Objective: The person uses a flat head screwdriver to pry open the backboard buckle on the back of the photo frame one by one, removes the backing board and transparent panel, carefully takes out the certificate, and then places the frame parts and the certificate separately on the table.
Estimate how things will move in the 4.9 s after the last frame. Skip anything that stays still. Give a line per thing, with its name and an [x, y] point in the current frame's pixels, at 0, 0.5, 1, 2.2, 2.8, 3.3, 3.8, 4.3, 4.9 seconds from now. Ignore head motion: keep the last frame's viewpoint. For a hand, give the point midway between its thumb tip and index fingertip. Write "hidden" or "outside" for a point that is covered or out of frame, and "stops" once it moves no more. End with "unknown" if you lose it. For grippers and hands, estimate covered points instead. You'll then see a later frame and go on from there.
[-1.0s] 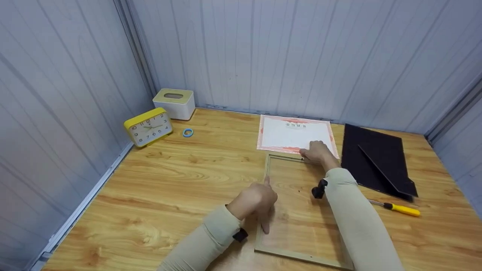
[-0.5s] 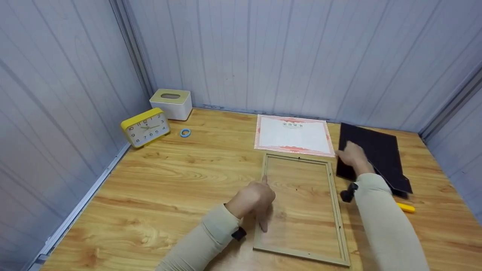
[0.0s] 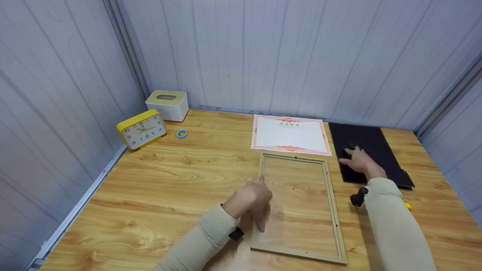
left hand: [261, 212] [261, 211] [263, 209] [256, 201] [255, 202] [255, 201] [254, 201] [255, 199] [259, 179]
right hand: [340, 153] [336, 152] [337, 148] [316, 202] [316, 199] [325, 184] [321, 188] [316, 193] [316, 194]

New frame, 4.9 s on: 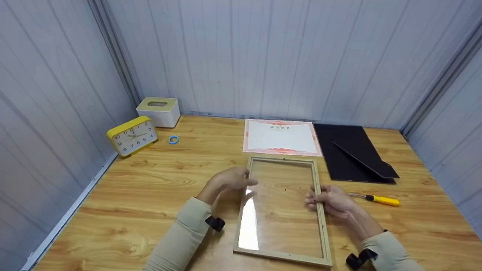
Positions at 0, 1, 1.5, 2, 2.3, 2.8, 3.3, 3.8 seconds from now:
transparent panel: [282, 205] [278, 204] [272, 199] [223, 169] [210, 152] [206, 143] [212, 144] [212, 147]
left hand: [251, 181] [250, 174] [246, 156] [205, 130] [192, 125] [175, 122] [182, 130] [199, 134]

